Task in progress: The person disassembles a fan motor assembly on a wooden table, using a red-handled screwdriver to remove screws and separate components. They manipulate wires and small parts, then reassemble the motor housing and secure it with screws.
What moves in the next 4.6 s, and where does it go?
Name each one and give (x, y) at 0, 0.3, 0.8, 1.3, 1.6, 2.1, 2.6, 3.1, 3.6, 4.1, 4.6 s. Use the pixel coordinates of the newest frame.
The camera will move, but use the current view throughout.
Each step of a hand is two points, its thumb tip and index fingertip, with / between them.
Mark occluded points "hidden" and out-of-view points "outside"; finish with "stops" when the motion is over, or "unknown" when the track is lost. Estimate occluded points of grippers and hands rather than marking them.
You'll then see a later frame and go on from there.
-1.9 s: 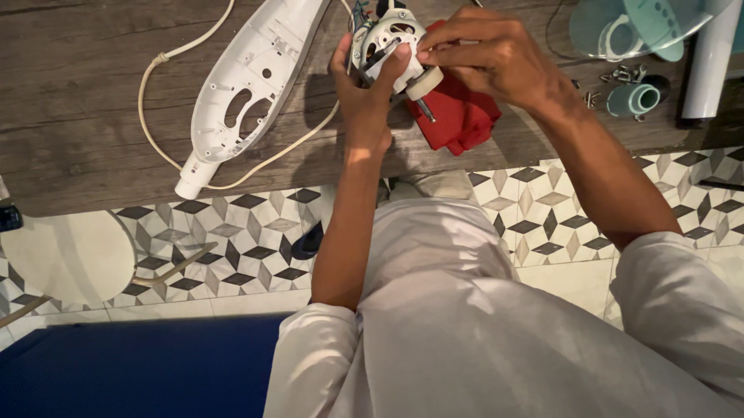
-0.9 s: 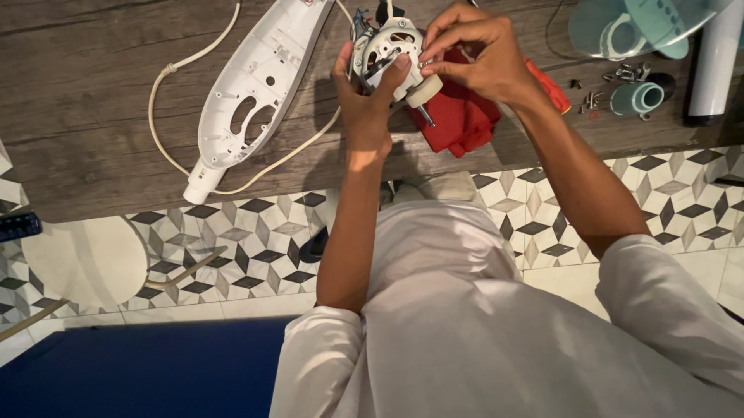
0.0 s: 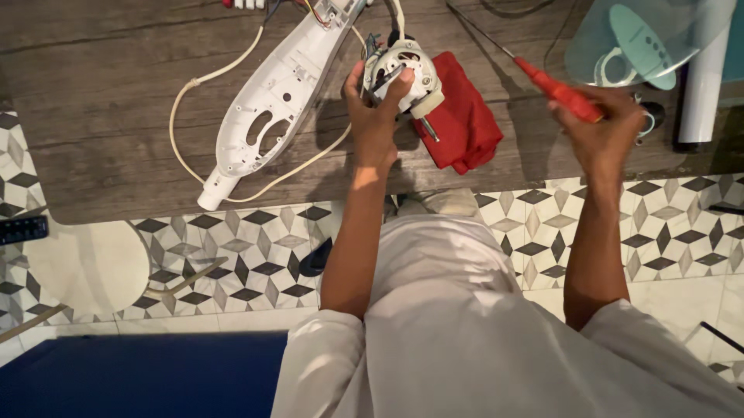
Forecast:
red-handled screwdriver: (535, 74) (595, 67) (611, 97) (606, 103) (601, 112) (582, 116) (571, 54) (540, 31) (555, 41) (543, 46) (537, 43)
left hand: (404, 80)/(366, 64) (418, 82)/(373, 61) (416, 81)/(372, 60) (417, 79)/(370, 60) (417, 76)/(370, 57) (421, 75)/(374, 55) (421, 66)/(375, 51) (416, 61)/(374, 43) stops
right hand: (555, 110)/(576, 96) (636, 55)/(656, 31) (706, 115)/(684, 55) (734, 156)/(682, 77) (730, 190)/(653, 105) (662, 154)/(647, 96) (516, 32)/(515, 29) (453, 45)/(444, 17) (447, 45)/(457, 32) (450, 56)/(456, 38) (454, 54)/(462, 34)

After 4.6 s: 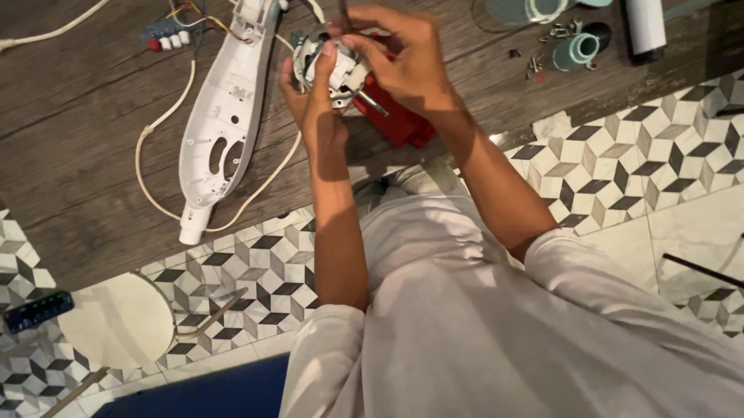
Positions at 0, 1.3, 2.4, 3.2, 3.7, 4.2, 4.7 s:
fan motor assembly: (332, 69) (325, 57) (318, 52) (323, 46) (325, 48) (321, 58) (328, 67)
red-handled screwdriver: (344, 12) outside outside outside (365, 22) (447, 24) (488, 31)
left hand: (327, 56)/(293, 57) (325, 44)/(284, 42) (316, 36)/(286, 41) (326, 33)/(289, 45) (325, 33)/(286, 39) (319, 47)/(289, 50) (335, 67)/(293, 55)
right hand: (346, 42)/(346, 20) (329, 31)/(335, 16) (321, 32)/(336, 24) (335, 38)/(331, 9) (308, 41)/outside (398, 14)/outside (553, 33)/outside

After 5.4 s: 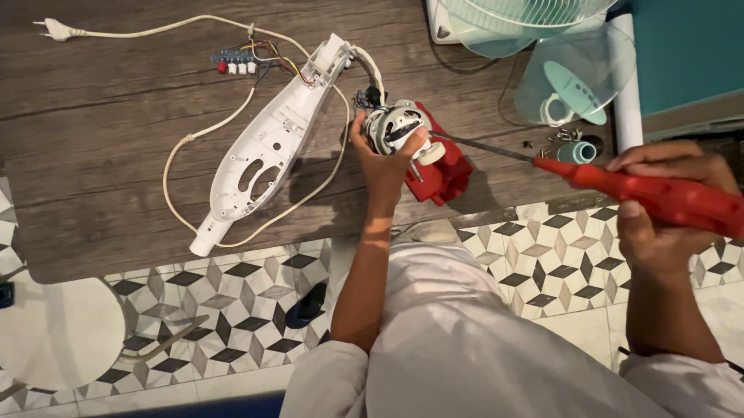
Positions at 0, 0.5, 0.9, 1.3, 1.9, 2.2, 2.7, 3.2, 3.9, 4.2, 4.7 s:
fan motor assembly: (401, 131) (398, 131) (400, 132) (413, 131) (419, 142) (426, 154) (425, 157) (428, 157) (426, 157) (435, 150) (446, 137)
red-handled screwdriver: (587, 176) (578, 174) (578, 170) (595, 136) (594, 178) (584, 211) (562, 233) (554, 243) (568, 225) (580, 224) (505, 152)
left hand: (420, 132)/(368, 111) (417, 131)/(366, 111) (417, 129)/(368, 110) (432, 128)/(381, 107) (441, 147)/(390, 125) (461, 170)/(399, 143) (454, 180)/(405, 133) (458, 182)/(404, 136) (453, 181)/(400, 138) (465, 171)/(410, 127) (475, 153)/(419, 113)
right hand: (626, 198)/(654, 168) (609, 188)/(643, 165) (603, 187)/(623, 163) (650, 154)/(644, 136) (613, 201)/(613, 172) (616, 246)/(621, 217) (589, 278)/(589, 243) (573, 277)/(580, 252) (596, 262)/(604, 239) (603, 254)/(608, 242) (502, 180)/(514, 168)

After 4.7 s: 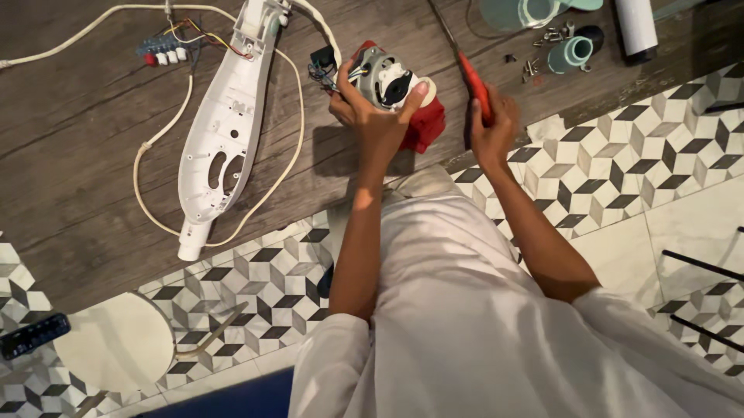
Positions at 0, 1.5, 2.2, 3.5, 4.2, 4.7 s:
red-handled screwdriver: (467, 70) (486, 56) (486, 56) (486, 56) (477, 53) (541, 93)
left hand: (424, 88)/(347, 61) (394, 87)/(352, 65) (396, 90)/(353, 68) (398, 87)/(353, 65) (407, 107)/(351, 61) (405, 110)/(351, 62)
right hand: (477, 101)/(488, 82) (447, 110)/(447, 105) (401, 116)/(402, 116) (393, 139)/(398, 111) (489, 84)/(499, 59) (574, 115)/(576, 105)

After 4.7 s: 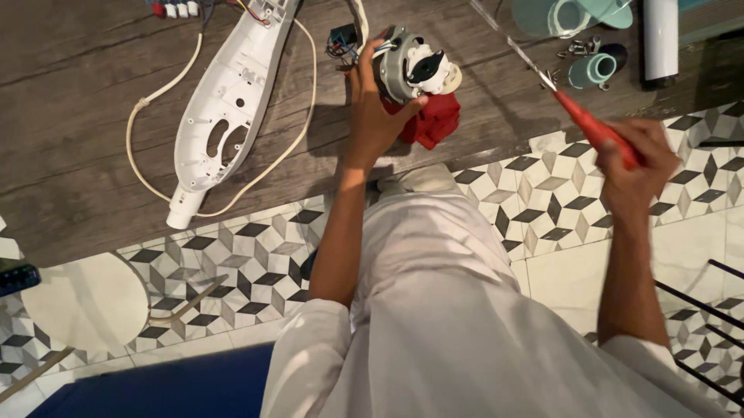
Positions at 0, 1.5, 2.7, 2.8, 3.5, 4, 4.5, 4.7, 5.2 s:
red-handled screwdriver: (570, 107) (595, 105) (579, 120) (583, 121) (580, 121) (589, 123) (585, 121) (593, 113) (601, 113)
left hand: (426, 100)/(379, 39) (426, 103)/(377, 41) (424, 106)/(373, 49) stops
right hand: (598, 135)/(602, 125) (685, 119)/(719, 87) (651, 132)/(703, 100) (662, 115)/(695, 88) (648, 126)/(690, 103) (678, 128)/(709, 104) (701, 129)/(690, 136) (695, 133)/(685, 134) (689, 139)/(691, 139)

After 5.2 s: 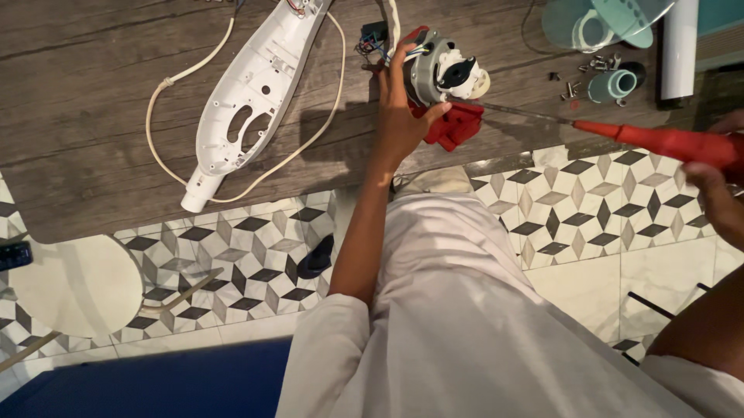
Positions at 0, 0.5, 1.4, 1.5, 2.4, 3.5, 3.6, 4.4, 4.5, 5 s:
fan motor assembly: (443, 70) (441, 71) (436, 73) (436, 71) (431, 89) (432, 83) (434, 81) (439, 80) (437, 82) (433, 86)
red-handled screwdriver: (610, 131) (610, 131) (614, 123) (612, 125) (591, 181) (583, 185) (599, 198) (513, 75) stops
left hand: (449, 108)/(410, 46) (449, 108)/(408, 48) (446, 110)/(406, 51) (446, 108)/(401, 50) (444, 115)/(400, 73) (446, 113)/(405, 66) (447, 115)/(410, 65) (461, 119)/(409, 56) (461, 119)/(408, 59) (453, 123)/(406, 61)
right hand: (690, 164)/(691, 164) (683, 161)/(684, 162) (663, 166)/(671, 162) (663, 169)/(671, 165) (650, 200)/(662, 194) (641, 219)/(658, 201) (663, 229)/(673, 217) (515, 109)/(541, 101) (516, 110)/(542, 103) (603, 62)/(608, 54)

